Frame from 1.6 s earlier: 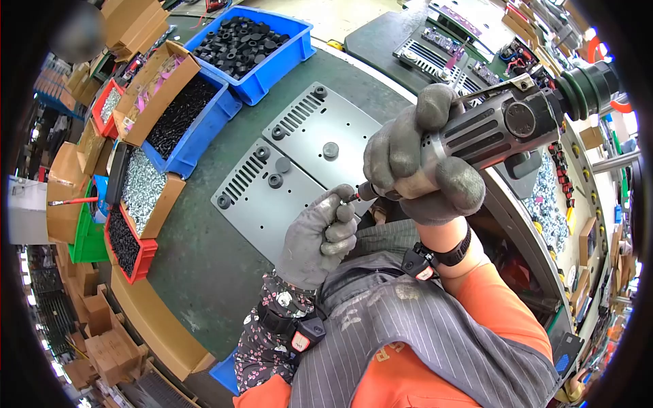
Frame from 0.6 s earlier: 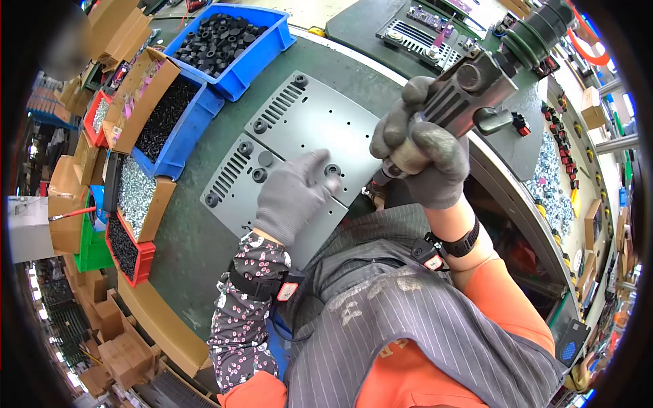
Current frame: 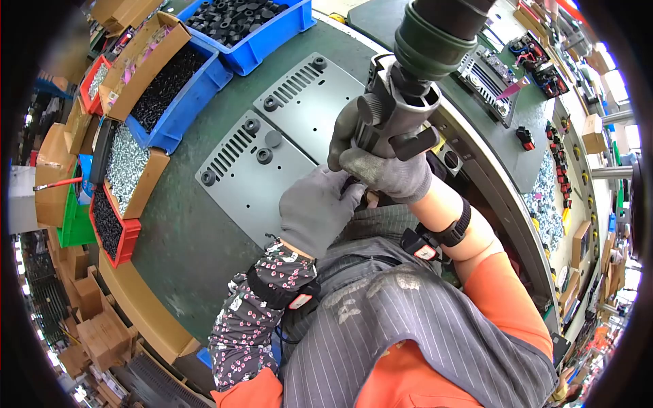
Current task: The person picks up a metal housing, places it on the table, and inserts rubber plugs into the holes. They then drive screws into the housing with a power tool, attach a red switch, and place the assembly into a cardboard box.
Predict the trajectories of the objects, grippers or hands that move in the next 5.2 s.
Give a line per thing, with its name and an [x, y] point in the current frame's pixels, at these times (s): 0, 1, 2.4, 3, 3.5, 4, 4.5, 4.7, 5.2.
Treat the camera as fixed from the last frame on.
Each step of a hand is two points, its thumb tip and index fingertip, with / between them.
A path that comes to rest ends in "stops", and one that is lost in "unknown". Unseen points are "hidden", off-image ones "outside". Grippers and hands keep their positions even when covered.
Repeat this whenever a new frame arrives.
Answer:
pneumatic screwdriver: [400, 107] [463, 120] [472, 111] [457, 141] [387, 146] [372, 132] [368, 134] [449, 146] [470, 186]
black rubber plug: [273, 139] [273, 139] [271, 141] [326, 203] [325, 210] stops
small silver screw: hidden hidden [327, 205] [345, 221] hidden hidden hidden hidden hidden
small silver screw: hidden hidden hidden hidden hidden hidden hidden [288, 201] [306, 215]
left hand: [358, 190]/[349, 178] [270, 194]/[286, 181] [291, 165]/[286, 152] [324, 208]/[317, 188] [336, 212]/[324, 197] [271, 181]/[280, 167] [262, 183]/[274, 173] [271, 194]/[291, 187] [288, 205]/[312, 203]
right hand: [342, 158]/[335, 124] [390, 176]/[367, 69] [460, 125]/[423, 78] [404, 175]/[402, 111] [323, 197]/[323, 152] [319, 191]/[319, 153] [315, 198]/[308, 137] [367, 216]/[356, 109] [414, 243]/[399, 137]

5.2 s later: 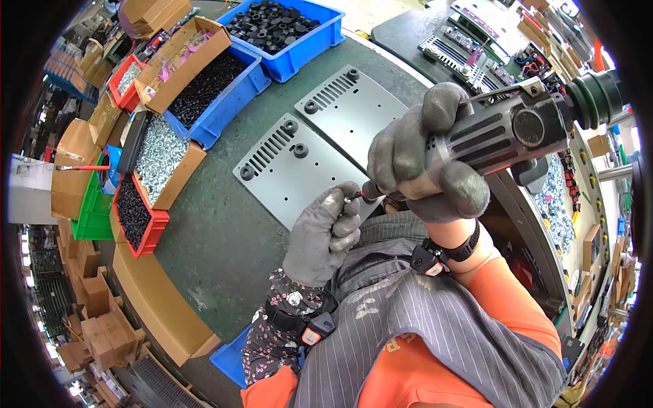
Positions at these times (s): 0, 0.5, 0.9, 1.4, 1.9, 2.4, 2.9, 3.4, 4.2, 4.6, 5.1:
pneumatic screwdriver: [488, 138] [467, 121] [423, 166] [341, 209] [331, 200] [351, 190] [372, 190] [378, 188] [355, 191] [320, 201] [289, 222]
black rubber plug: [301, 150] [301, 150] [303, 243] [318, 254] [322, 247] hidden hidden hidden [322, 248] stops
small silver screw: [348, 200] [363, 217] [340, 256] hidden hidden hidden [315, 248] [306, 259] [298, 264] hidden hidden
left hand: [333, 189]/[353, 189] [302, 157]/[286, 138] [309, 249]/[303, 227] [326, 256]/[316, 244] [331, 255]/[313, 248] [328, 254]/[314, 239] [323, 253]/[320, 240] [328, 253]/[319, 242] [327, 257]/[317, 243] [328, 253]/[317, 247] [313, 250]/[302, 235]
right hand: [459, 173]/[439, 114] [466, 134]/[433, 99] [389, 213]/[372, 152] [299, 259]/[302, 225] [296, 247]/[296, 195] [333, 238]/[314, 181] [353, 229]/[328, 168] [353, 219]/[334, 168] [309, 243]/[307, 197] [294, 259]/[279, 230] [297, 274]/[269, 243]

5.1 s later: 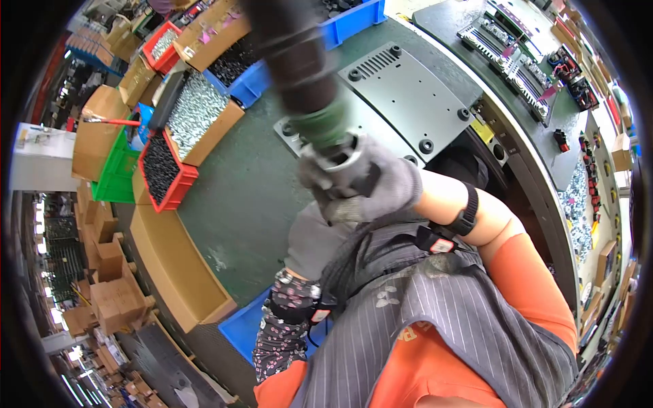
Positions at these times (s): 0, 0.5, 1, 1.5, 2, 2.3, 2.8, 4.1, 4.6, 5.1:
pneumatic screwdriver: [337, 163] [468, 111] [416, 95] [388, 213] [372, 184] [369, 185] [365, 181] [489, 234] stops
left hand: [347, 212]/[336, 197] [159, 92]/[163, 94] [328, 172]/[320, 121] [329, 193]/[327, 170] [164, 190]/[149, 178] [157, 177]/[153, 174] [138, 169]/[139, 168] [393, 154]/[404, 153] [432, 158]/[429, 167] [415, 151]/[415, 147]
right hand: [339, 218]/[313, 184] [446, 151]/[418, 97] [497, 92]/[369, 78] [374, 231]/[345, 218] [369, 208]/[361, 189] [364, 210]/[357, 189] [365, 209]/[356, 188] [493, 265]/[475, 232] [499, 265]/[482, 238] [492, 257]/[483, 226]

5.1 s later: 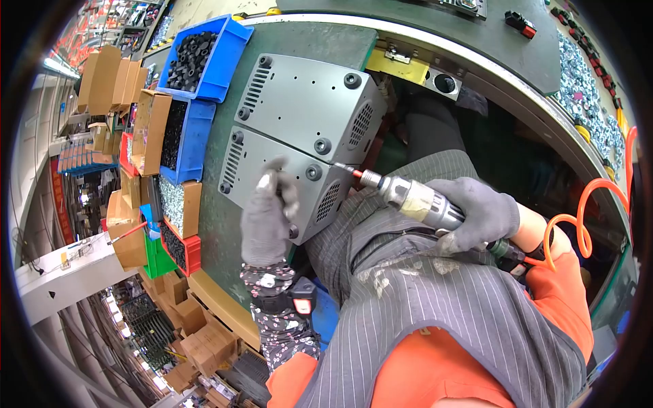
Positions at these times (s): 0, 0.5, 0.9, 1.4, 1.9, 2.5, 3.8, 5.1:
pneumatic screwdriver: [439, 210] [428, 202] [428, 196] [430, 202] [323, 237] [304, 247] [354, 209] [406, 181]
gray metal housing: [281, 175] [281, 175] [281, 175] [281, 175] [281, 175] [281, 175] [242, 183] [231, 179]
black rubber plug: [313, 172] [313, 172] [313, 172] [313, 172] [313, 172] [313, 172] [282, 154] hidden
black rubber plug: [293, 232] [293, 232] [293, 232] [293, 232] [293, 232] hidden [244, 149] hidden
left hand: [282, 179]/[293, 166] [242, 183]/[246, 167] [243, 179]/[252, 164] [241, 183]/[252, 168] [227, 217]/[243, 207] [226, 236]/[248, 228] [245, 193]/[223, 196] [153, 244]/[150, 237]
right hand: [441, 243]/[421, 206] [427, 229]/[414, 199] [425, 225]/[411, 186] [431, 238]/[414, 195] [330, 276]/[318, 234] [313, 283]/[302, 243] [368, 253]/[343, 212] [404, 231]/[402, 172]

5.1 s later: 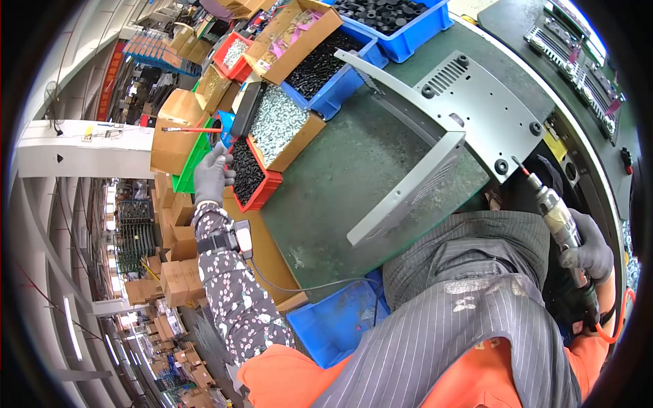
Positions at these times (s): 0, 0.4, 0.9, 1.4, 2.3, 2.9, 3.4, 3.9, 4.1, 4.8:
pneumatic screwdriver: [566, 235] [598, 235] [593, 194] [586, 166] stops
gray metal housing: [434, 143] [434, 143] [434, 143] [435, 142] [428, 151] [473, 131] [515, 158] stops
gray metal housing: [488, 112] [488, 112] [488, 112] [488, 112] [484, 110] [496, 94] [496, 94] [496, 94] [496, 94] [497, 104]
black rubber plug: hidden hidden [402, 133] [415, 131] hidden hidden hidden hidden hidden hidden
red rocker switch: [626, 161] [626, 161] [626, 161] [626, 161] hidden hidden [629, 166] [610, 149] [578, 93] [573, 87]
left hand: [225, 156]/[223, 146] [232, 155]/[229, 146] [322, 202]/[325, 184] [375, 231]/[359, 214] [423, 229]/[420, 219] [456, 212]/[448, 199] [425, 200]/[417, 171] [522, 66]/[503, 56] [580, 96]/[562, 77] [587, 108]/[558, 78]
right hand: [560, 269]/[553, 225] [591, 240]/[588, 230] [587, 179]/[583, 190] [529, 169]/[512, 168] [549, 146]/[552, 133] unknown

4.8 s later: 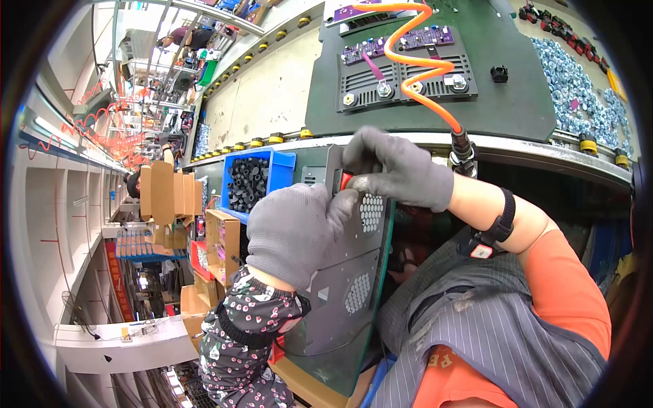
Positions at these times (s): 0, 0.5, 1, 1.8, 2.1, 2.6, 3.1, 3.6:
gray metal housing: [337, 291] [337, 291] [337, 291] [322, 299] [314, 298] [307, 292] [303, 281] [302, 312]
gray metal housing: [349, 209] [349, 207] [338, 197] stops
red rocker switch: [499, 73] [499, 73] [499, 73] [367, 294] [334, 318] [326, 303] [317, 291] [326, 294]
left hand: [356, 198]/[317, 211] [339, 197]/[314, 210] [258, 294]/[260, 283] [317, 334]/[307, 316] [326, 334]/[309, 316] [328, 319]/[311, 316] [320, 301]/[308, 314] [238, 364]/[239, 356]
right hand: [359, 179]/[350, 152] [348, 187]/[327, 146] [511, 71]/[519, 51] [386, 286]/[352, 284] [349, 311]/[332, 317] [345, 304]/[318, 301] [327, 294]/[311, 269] [327, 284]/[315, 272]

